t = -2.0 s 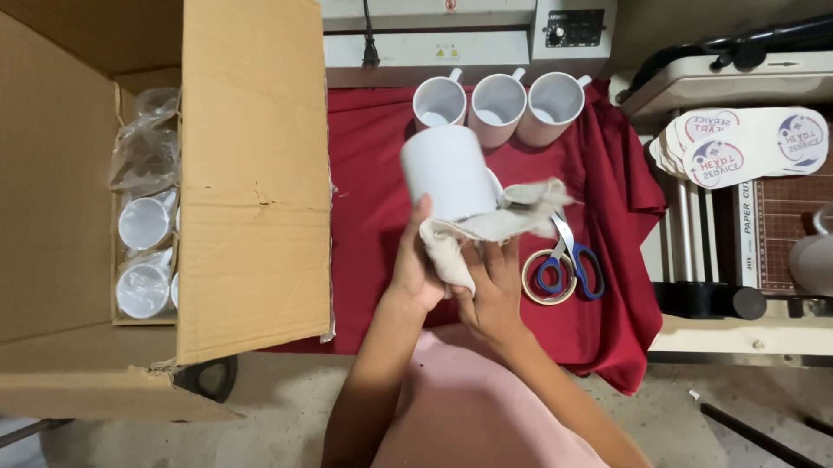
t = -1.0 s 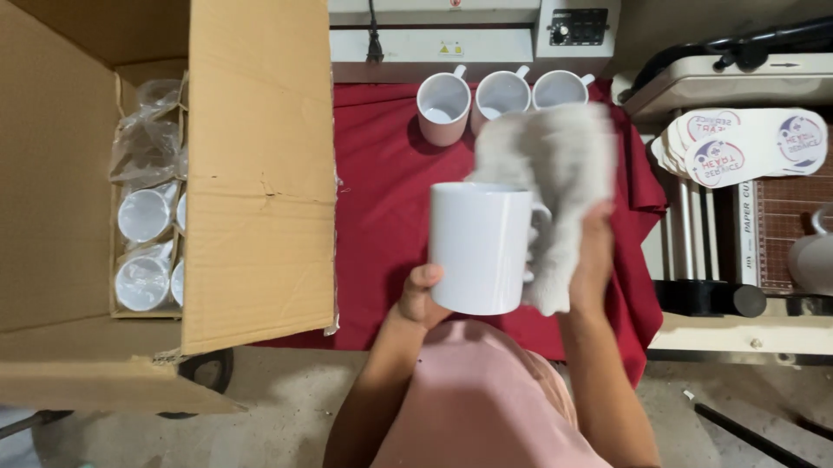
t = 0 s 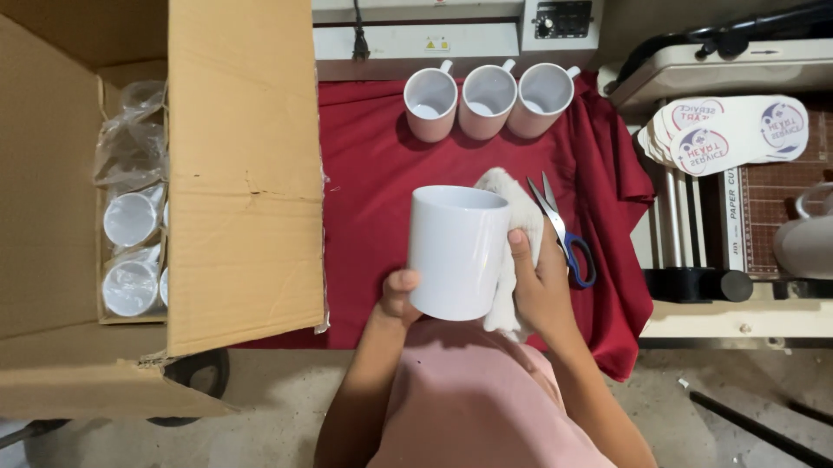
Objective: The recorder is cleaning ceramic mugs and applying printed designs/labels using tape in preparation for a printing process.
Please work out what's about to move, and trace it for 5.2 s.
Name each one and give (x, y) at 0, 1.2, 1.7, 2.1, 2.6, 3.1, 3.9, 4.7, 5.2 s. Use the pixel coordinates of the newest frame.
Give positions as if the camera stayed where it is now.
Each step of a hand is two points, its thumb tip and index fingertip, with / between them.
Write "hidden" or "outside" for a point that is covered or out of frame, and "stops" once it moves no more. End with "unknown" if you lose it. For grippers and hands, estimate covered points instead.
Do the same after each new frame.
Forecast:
white ceramic mug: (457, 252) (455, 224) (456, 231) (456, 246) (441, 226) (470, 244) (468, 277) (472, 260) (472, 288)
white wiping cloth: (513, 247) (556, 222) (499, 291) (499, 303) (472, 303) (501, 327) (547, 273) (651, 271) (491, 256)
left hand: (414, 277)/(464, 244) (457, 245)/(456, 217) (489, 270)/(422, 193) (485, 281)/(416, 199) (446, 239)/(444, 222) (452, 248)/(488, 230) (443, 292)/(488, 237) (478, 294)/(457, 208) (472, 306)/(461, 250)
right hand: (518, 229)/(514, 206) (545, 261)/(553, 226) (526, 257)/(517, 224) (521, 261)/(505, 233) (476, 285)/(482, 254) (494, 341)/(472, 296) (479, 318)/(465, 300) (495, 294)/(481, 262) (495, 266)/(489, 225)

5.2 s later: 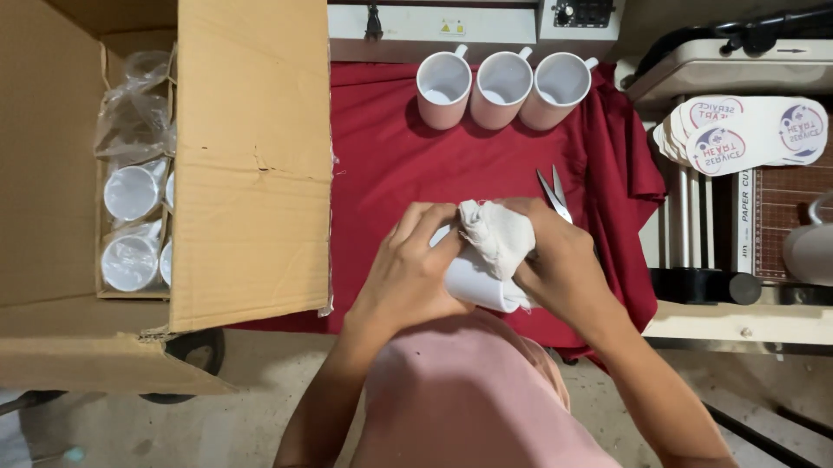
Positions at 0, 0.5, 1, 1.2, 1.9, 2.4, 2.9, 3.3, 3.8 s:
white ceramic mug: (476, 270) (483, 221) (476, 196) (531, 220) (475, 169) (490, 205) (496, 208) (439, 195) (444, 213)
white wiping cloth: (497, 238) (525, 306) (562, 244) (644, 162) (512, 218) (557, 168) (575, 195) (469, 248) (476, 286)
left hand: (475, 289)/(468, 231) (466, 230)/(507, 201) (486, 217)/(476, 166) (539, 243)/(539, 184) (480, 192)/(484, 167) (476, 233)/(489, 179) (511, 269)/(446, 165) (421, 251)/(439, 196) (390, 210)/(443, 179)
right hand: (501, 249)/(498, 207) (519, 237)/(505, 238) (564, 263)/(562, 245) (614, 199)/(667, 161) (506, 241)/(510, 226) (574, 198)/(519, 173) (558, 232)/(559, 195) (464, 290)/(477, 246) (526, 229)/(476, 212)

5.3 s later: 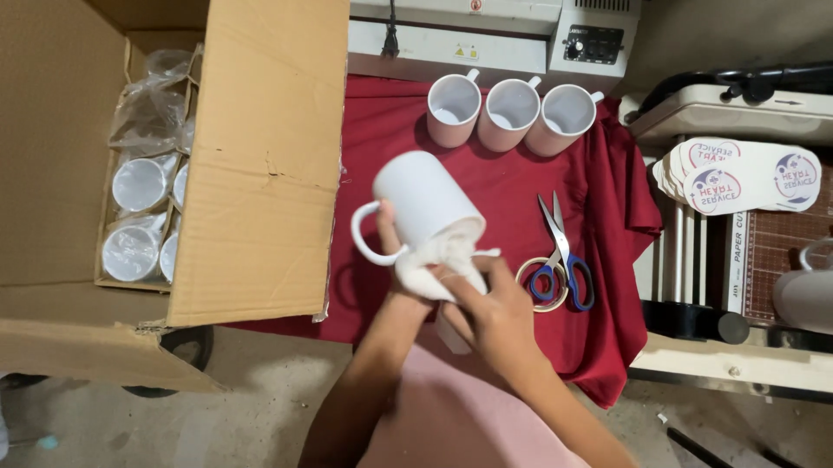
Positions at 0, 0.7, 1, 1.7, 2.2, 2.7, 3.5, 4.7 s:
white ceramic mug: (428, 204) (413, 215) (404, 218) (462, 214) stops
white wiping cloth: (442, 264) (474, 268) (514, 287) (499, 314) (533, 321) stops
printed paper label: (752, 181) (752, 181) (752, 181) (752, 181) (752, 181) (752, 181) outside (540, 267)
left hand: (382, 209)/(432, 192) (374, 214)/(410, 201) (425, 228)/(370, 186) (479, 242)/(444, 185) (463, 245)/(441, 188) (430, 208)/(435, 189) (407, 229)/(412, 221) (473, 256)/(478, 259)
right hand: (452, 301)/(444, 266) (483, 284)/(477, 254) (532, 265)/(540, 241) (517, 285)/(524, 287) (517, 275)/(535, 285) (602, 217)/(608, 220) (723, 199)/(752, 174) (565, 274)/(579, 268)

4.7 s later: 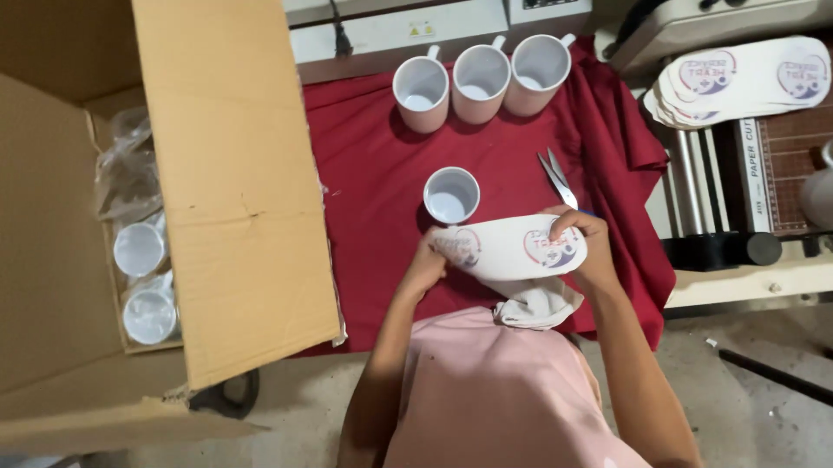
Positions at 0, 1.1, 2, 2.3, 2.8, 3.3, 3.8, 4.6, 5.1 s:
printed paper label: (508, 247) (472, 233) (475, 219) stops
roll of masking tape: hidden (545, 250) (526, 219) (515, 227) (474, 270) (464, 276) (466, 279) (464, 276) (473, 282)
blue-handled scissors: (565, 192) (565, 192) (565, 192) (565, 192) (565, 192) (565, 192) (565, 192) (541, 221) (553, 222)
left hand: (450, 244)/(456, 245) (457, 266)/(438, 239) (530, 263)/(526, 222) (523, 272)/(517, 234) (490, 289)/(471, 283) (487, 301)/(468, 289) (467, 292)/(472, 266) (460, 279)/(465, 264) (469, 281)/(480, 272)
right hand: (539, 245)/(551, 237) (534, 245)/(539, 239) (539, 268)/(536, 254) (534, 277)/(543, 249) (512, 269)/(513, 255) (495, 282)/(491, 268) (490, 279)/(489, 270) (529, 250)/(562, 229) (546, 249)/(570, 229)

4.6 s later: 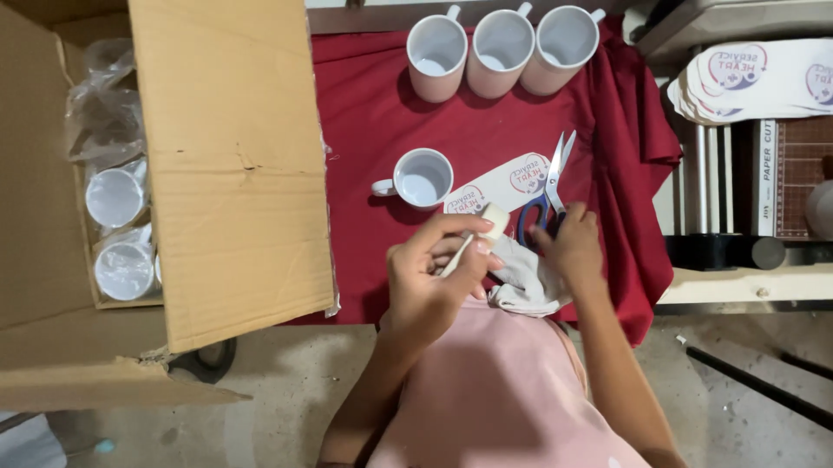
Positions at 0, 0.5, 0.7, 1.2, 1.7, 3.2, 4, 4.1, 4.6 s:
roll of masking tape: (470, 243) (474, 252) (464, 227) (452, 211) (449, 222) (459, 230) stops
blue-handled scissors: (549, 195) (557, 198) (568, 212) (536, 292) (518, 269) (529, 264) stops
left hand: (479, 241)/(484, 226) (490, 243)/(501, 235) (486, 221)/(495, 207) (476, 203)/(474, 194) (480, 221)/(479, 203) (495, 225)/(496, 211) (500, 231)/(502, 220) (499, 231)/(501, 220) (491, 245)/(495, 220)
right hand: (535, 223)/(573, 204) (551, 224)/(577, 207) (572, 236)/(582, 219) (523, 339)/(538, 247) (504, 329)/(535, 254) (511, 305)/(541, 253) (510, 294)/(543, 252) (509, 294)/(543, 252) (502, 303)/(548, 245)

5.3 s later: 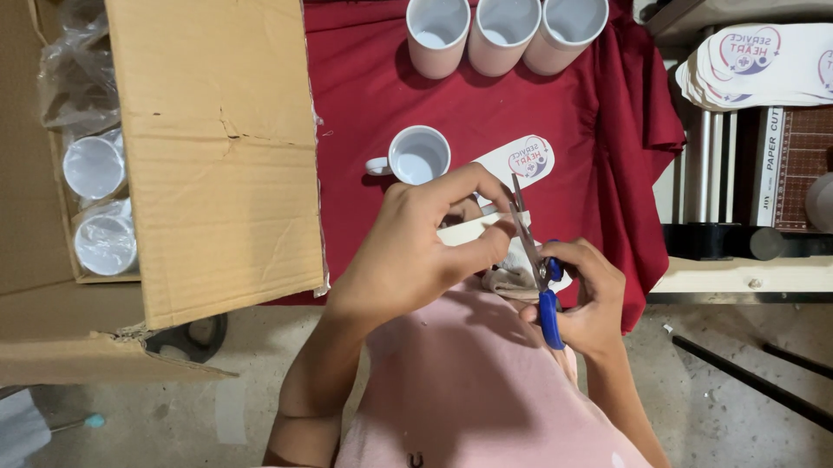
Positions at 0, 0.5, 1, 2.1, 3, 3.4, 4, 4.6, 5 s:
roll of masking tape: (470, 229) (467, 231) (462, 228) (441, 168) (439, 196) (472, 217) (463, 227) stops
blue-handled scissors: (539, 268) (541, 271) (530, 265) (557, 237) (567, 248) (563, 258) (554, 255) stops
left hand: (500, 236)/(508, 211) (506, 234)/(505, 218) (500, 228)/(501, 216) (505, 204)/(443, 135) (476, 214)/(454, 164) (466, 229)/(476, 128) (477, 244)/(478, 125) (479, 250)/(482, 128) (490, 252)/(489, 128)
right hand: (515, 310)/(544, 251) (520, 323)/(524, 262) (499, 304)/(525, 257) (558, 270)/(604, 220) (567, 271)/(588, 218) (547, 317)/(567, 236) (527, 303)/(559, 240) (533, 314)/(556, 250) (531, 299)/(555, 245)

